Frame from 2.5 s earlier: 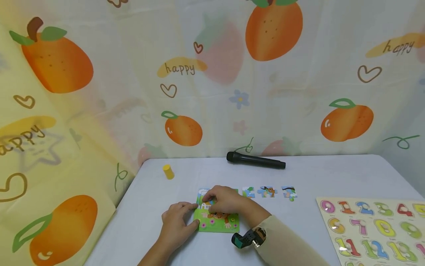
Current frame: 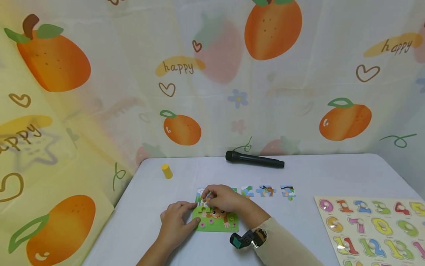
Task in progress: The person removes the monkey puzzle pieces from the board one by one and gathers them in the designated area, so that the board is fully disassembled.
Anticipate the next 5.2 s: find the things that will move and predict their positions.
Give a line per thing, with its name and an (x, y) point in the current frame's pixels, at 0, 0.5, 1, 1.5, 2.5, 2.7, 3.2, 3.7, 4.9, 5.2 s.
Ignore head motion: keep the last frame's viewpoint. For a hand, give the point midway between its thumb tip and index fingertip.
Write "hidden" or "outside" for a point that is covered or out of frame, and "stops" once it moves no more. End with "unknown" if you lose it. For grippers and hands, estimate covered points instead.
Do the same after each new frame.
puzzle piece with white house: (205, 205) (207, 204) (217, 197) (232, 202) (247, 208) stops
left hand: (195, 211) (195, 211) (195, 211) (195, 211) (195, 212) (195, 211) (195, 211) (195, 211) (207, 208) (207, 209)
right hand: (201, 201) (203, 197) (214, 192) (230, 196) (244, 203) (244, 204) (246, 205) (246, 205) (233, 196) (223, 197)

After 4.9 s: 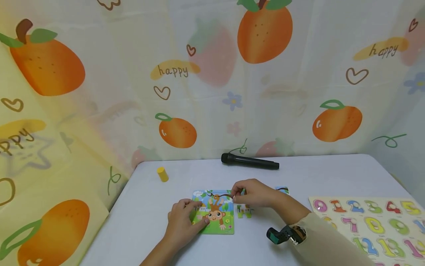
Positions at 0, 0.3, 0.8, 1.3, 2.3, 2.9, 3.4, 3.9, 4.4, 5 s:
puzzle piece with monkey forehead: (214, 208) (214, 208) (214, 208) (214, 208) (214, 208) (213, 209) (213, 210) (213, 209) (215, 208) (229, 206)
right hand: (228, 198) (219, 199) (206, 203) (206, 207) (209, 206) (211, 205) (207, 203) (208, 201) (208, 198) (223, 194)

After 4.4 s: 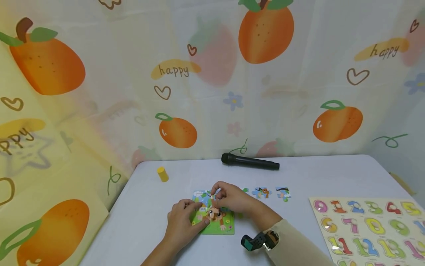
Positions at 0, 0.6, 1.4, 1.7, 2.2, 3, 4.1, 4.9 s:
puzzle piece with monkey forehead: (215, 208) (230, 206) (259, 210) (264, 212) stops
left hand: (203, 211) (202, 211) (202, 211) (202, 211) (203, 211) (202, 211) (211, 214) (211, 214)
right hand: (209, 198) (224, 194) (252, 198) (257, 201) (257, 203) (258, 203) (224, 201) (218, 209)

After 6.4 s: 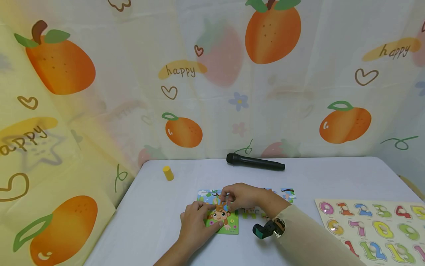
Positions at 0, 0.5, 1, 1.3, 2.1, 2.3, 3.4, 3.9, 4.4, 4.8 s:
puzzle piece with monkey eye and grass: (227, 208) (227, 207) (233, 206) (250, 206) (280, 210) (289, 213) (290, 213) stops
left hand: (216, 214) (216, 214) (216, 214) (216, 214) (216, 214) (216, 214) (216, 214) (213, 214) (199, 217) (196, 219)
right hand: (223, 205) (222, 202) (233, 200) (245, 202) (275, 206) (282, 208) (284, 211) (278, 207) (264, 205) (243, 205)

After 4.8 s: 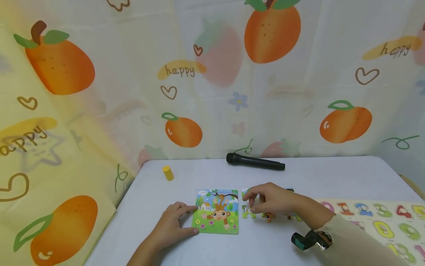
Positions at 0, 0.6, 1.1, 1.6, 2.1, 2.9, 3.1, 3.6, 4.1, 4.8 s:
green corner puzzle piece with flowers: (202, 222) (202, 222) (202, 222) (202, 222) (202, 222) (201, 220) (201, 220) (200, 220) (200, 218) (226, 216)
right hand: (243, 205) (210, 208) (199, 215) (201, 217) (203, 215) (204, 215) (201, 215) (199, 214) (197, 211) (221, 208)

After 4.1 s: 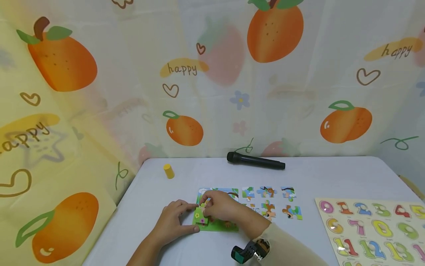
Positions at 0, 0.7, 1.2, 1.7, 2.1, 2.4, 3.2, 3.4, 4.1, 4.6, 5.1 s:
green corner puzzle piece with flowers: (201, 216) (227, 214) (244, 219) (252, 229) stops
left hand: (196, 216) (196, 216) (197, 216) (196, 217) (196, 216) (196, 217) (200, 215) (204, 216) stops
right hand: (198, 209) (222, 206) (240, 211) (246, 221) (247, 223) (247, 223) (243, 218) (240, 215) (215, 208) (210, 214) (212, 217)

